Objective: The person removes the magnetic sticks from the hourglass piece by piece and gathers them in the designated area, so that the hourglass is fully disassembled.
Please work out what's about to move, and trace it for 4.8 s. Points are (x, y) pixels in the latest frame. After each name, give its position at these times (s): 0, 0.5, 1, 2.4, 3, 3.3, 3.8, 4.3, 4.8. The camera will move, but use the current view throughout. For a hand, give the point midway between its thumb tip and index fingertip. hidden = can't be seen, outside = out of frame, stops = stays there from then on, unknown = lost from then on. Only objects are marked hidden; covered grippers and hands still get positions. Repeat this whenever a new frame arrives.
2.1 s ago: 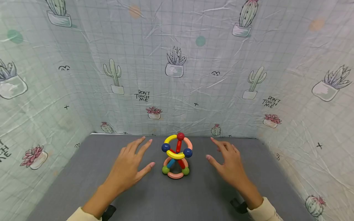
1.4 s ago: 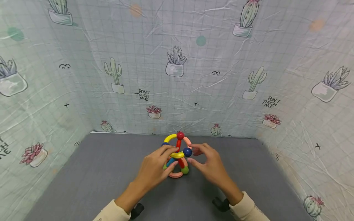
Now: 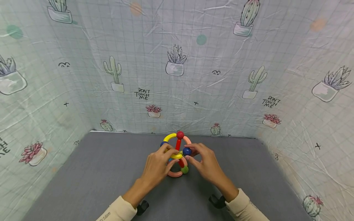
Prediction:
yellow curved magnetic stick: (176, 157) (170, 156) (168, 156) (142, 168) (101, 181) (98, 186) (97, 192) stops
left hand: (178, 158) (171, 157) (168, 157) (142, 167) (100, 181) (98, 186) (104, 181) (141, 167) (175, 161)

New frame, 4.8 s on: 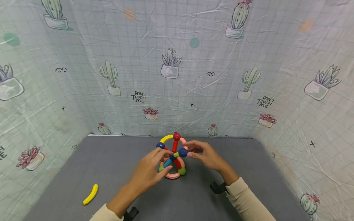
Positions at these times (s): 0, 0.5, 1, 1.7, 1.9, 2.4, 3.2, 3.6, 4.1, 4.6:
blue magnetic ball: (183, 152) (180, 155) (179, 155) (179, 154) (178, 153) (167, 151) (127, 141) (124, 143) (124, 148) (125, 149)
left hand: (171, 163) (181, 157) (181, 157) (181, 155) (180, 154) (169, 151) (128, 140) (125, 142) (124, 149) (125, 149)

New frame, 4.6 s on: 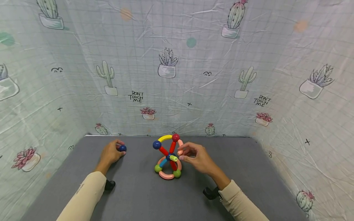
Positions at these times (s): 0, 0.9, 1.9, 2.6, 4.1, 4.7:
short light green magnetic stick: (174, 158) (174, 158) (174, 158) (173, 158) (204, 159) (226, 167)
left hand: (122, 149) (144, 136) (169, 136) stops
right hand: (177, 155) (177, 155) (176, 157) (169, 160) (201, 160) (225, 168)

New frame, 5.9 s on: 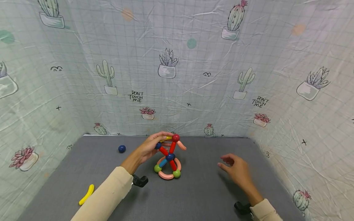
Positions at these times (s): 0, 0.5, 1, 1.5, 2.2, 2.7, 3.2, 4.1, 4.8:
pink curved magnetic stick: (182, 145) (182, 145) (182, 145) (182, 145) (182, 145) (182, 145) (182, 145) (183, 151) (176, 158)
left hand: (169, 136) (169, 135) (168, 133) (166, 131) (163, 130) (172, 145) (182, 153) (183, 149) (175, 156)
right hand: (219, 161) (195, 150) (181, 139) (176, 134) (176, 137) stops

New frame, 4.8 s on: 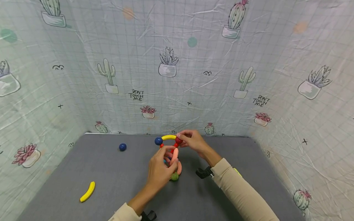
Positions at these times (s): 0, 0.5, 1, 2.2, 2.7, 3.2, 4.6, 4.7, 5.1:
pink curved magnetic stick: (175, 155) (131, 173) (107, 187) hidden hidden hidden (104, 194) stops
blue magnetic ball: (159, 141) (159, 141) (159, 141) (159, 141) (158, 141) (158, 141) (135, 135) (129, 135) (114, 138)
left hand: (175, 154) (132, 173) (110, 188) (159, 141) (161, 141) (161, 142) (138, 134) (132, 134) (115, 137)

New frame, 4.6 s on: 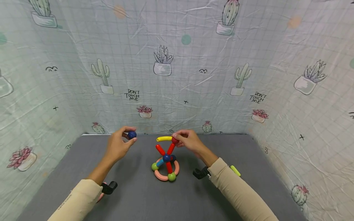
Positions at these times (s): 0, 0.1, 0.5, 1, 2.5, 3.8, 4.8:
blue magnetic ball: (132, 135) (125, 136) (110, 139) (109, 146) (110, 150) stops
yellow curved magnetic stick: (164, 138) (164, 138) (164, 138) (164, 138) (164, 138) (161, 136) (122, 174)
left hand: (134, 134) (128, 135) (111, 138) (109, 146) (161, 136) (163, 137) (124, 173)

